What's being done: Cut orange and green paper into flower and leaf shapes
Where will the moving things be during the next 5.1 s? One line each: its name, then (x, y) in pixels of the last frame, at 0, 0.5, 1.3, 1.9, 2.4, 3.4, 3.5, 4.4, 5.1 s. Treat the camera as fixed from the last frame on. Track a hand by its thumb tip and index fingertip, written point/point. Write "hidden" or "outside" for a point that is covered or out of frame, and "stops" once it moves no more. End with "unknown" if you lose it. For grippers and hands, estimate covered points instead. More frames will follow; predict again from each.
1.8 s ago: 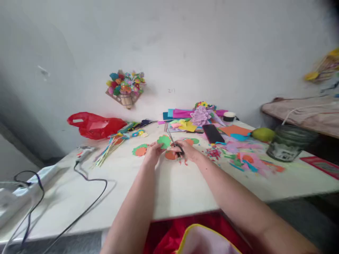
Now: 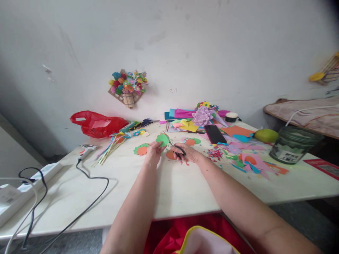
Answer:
left hand: (162, 142)/(155, 144) (162, 142)/(155, 144) (161, 143)/(156, 143) (161, 144)/(157, 142) (161, 143)/(157, 142) (165, 145)/(164, 142) stops

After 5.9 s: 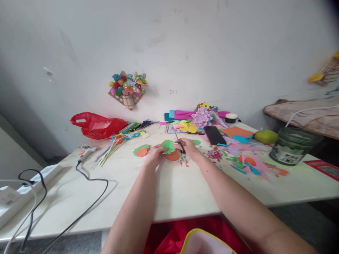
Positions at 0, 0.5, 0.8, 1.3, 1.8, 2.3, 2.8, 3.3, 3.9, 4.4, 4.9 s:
black-handled scissors: (179, 143) (180, 143) (181, 141) (177, 144) (176, 147) (175, 150) stops
green scalloped paper flower: (168, 147) (173, 153) (170, 148) (166, 144) (163, 143) stops
left hand: (168, 149)/(167, 145) (174, 155)/(172, 153) (170, 150)/(165, 149) (166, 145)/(159, 148) (163, 143)/(156, 147) (161, 143)/(155, 146) (162, 143)/(156, 146) stops
right hand: (170, 145)/(175, 143) (175, 146)/(175, 141) (176, 146)/(176, 141) (172, 149)/(174, 145) (169, 149)/(174, 150) (167, 154)/(174, 154) stops

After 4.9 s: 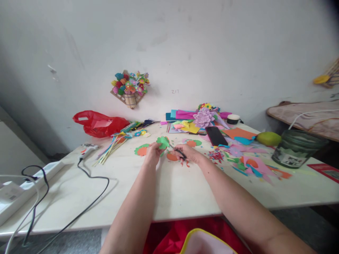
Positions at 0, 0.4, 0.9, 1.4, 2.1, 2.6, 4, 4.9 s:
black-handled scissors: (176, 150) (176, 150) (176, 150) (176, 149) (176, 147) (175, 147) (175, 150) (182, 141)
green scalloped paper flower: (163, 143) (163, 143) (163, 143) (163, 143) (165, 142) (167, 142) (166, 142) (173, 149)
left hand: (161, 143)/(157, 143) (161, 143)/(159, 141) (161, 143)/(159, 141) (162, 144)/(160, 141) (164, 144)/(162, 142) (166, 144)/(162, 142) (166, 144)/(164, 144) (172, 151)/(168, 151)
right hand: (168, 155)/(174, 155) (168, 155)/(174, 154) (168, 154)/(174, 154) (168, 152)/(173, 152) (168, 148)/(174, 151) (167, 146)/(173, 150) (165, 151)/(170, 151) (177, 144)/(178, 139)

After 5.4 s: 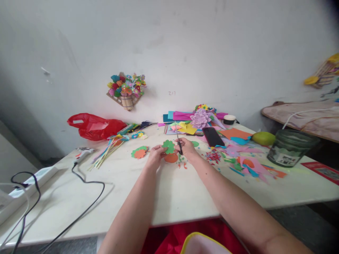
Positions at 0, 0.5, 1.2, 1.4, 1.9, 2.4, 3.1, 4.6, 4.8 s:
black-handled scissors: (179, 143) (175, 146) (175, 150) stops
green scalloped paper flower: (168, 147) (161, 142) stops
left hand: (168, 148)/(163, 149) (161, 143)/(156, 146) (161, 143)/(154, 147) (161, 143)/(155, 147) (162, 143)/(155, 147) (161, 144)/(155, 146) stops
right hand: (172, 146)/(175, 142) (170, 143)/(172, 150) (168, 152)/(176, 156) (168, 153)/(176, 156) (168, 152)/(176, 155) (168, 153)/(175, 156) (168, 153)/(175, 155) (168, 152)/(174, 154) (168, 150)/(174, 153)

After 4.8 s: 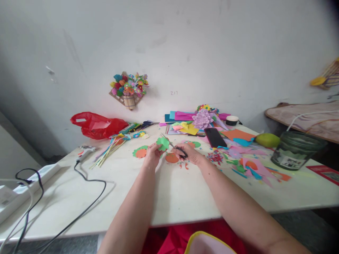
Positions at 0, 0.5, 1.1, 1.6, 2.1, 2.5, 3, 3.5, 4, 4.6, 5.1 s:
black-handled scissors: (176, 149) (175, 147) (174, 146) (174, 148) (174, 148) (175, 149) (175, 149) (176, 148) (180, 143) (178, 148) (178, 149)
green scalloped paper flower: (163, 144) (164, 145) (166, 144) (167, 143) (166, 143) (165, 144) (164, 144) (163, 145) (171, 152) (167, 145) (167, 144)
left hand: (162, 145)/(158, 144) (164, 146)/(161, 145) (166, 146)/(159, 149) (168, 145)/(160, 149) (167, 145)/(160, 150) (166, 146)/(159, 149) (165, 145)/(160, 146) (163, 145)/(157, 147) (170, 153)/(165, 152) (167, 146)/(161, 149) (168, 145)/(160, 151)
right hand: (170, 150)/(175, 154) (169, 148)/(174, 153) (171, 144)/(173, 151) (169, 144)/(174, 151) (167, 147)/(174, 151) (166, 149)/(173, 152) (165, 151)/(172, 153) (167, 150)/(172, 151) (172, 147)/(176, 142) (173, 153)/(178, 151) (179, 154)/(180, 153)

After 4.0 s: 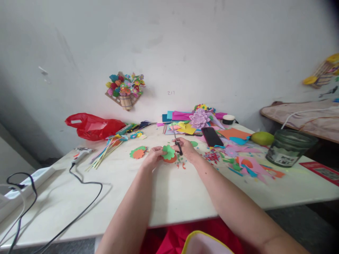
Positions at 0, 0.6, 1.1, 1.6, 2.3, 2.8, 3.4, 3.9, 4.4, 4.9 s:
black-handled scissors: (177, 143) (176, 148) (176, 149) (175, 155) (175, 155) (175, 155) (175, 155) (175, 155) (174, 154) (172, 154)
green scalloped paper flower: (168, 152) (164, 145) (164, 145) (165, 146) (167, 148) (168, 146) (169, 143) (183, 147) hidden hidden
orange scalloped paper flower: hidden hidden hidden hidden hidden hidden (165, 150) (163, 145) (162, 144) (160, 143)
left hand: (168, 153)/(162, 153) (165, 146)/(158, 149) (165, 145)/(158, 151) (167, 147)/(159, 152) (168, 149)/(160, 152) unknown
right hand: (169, 147)/(173, 142) (170, 153)/(176, 151) (176, 154)/(178, 153) (175, 143)/(173, 145) (174, 148)/(172, 143) (173, 149)/(170, 146) (175, 147)/(172, 144) (190, 146)/(186, 144) (178, 156)/(178, 151) (175, 158)/(174, 153)

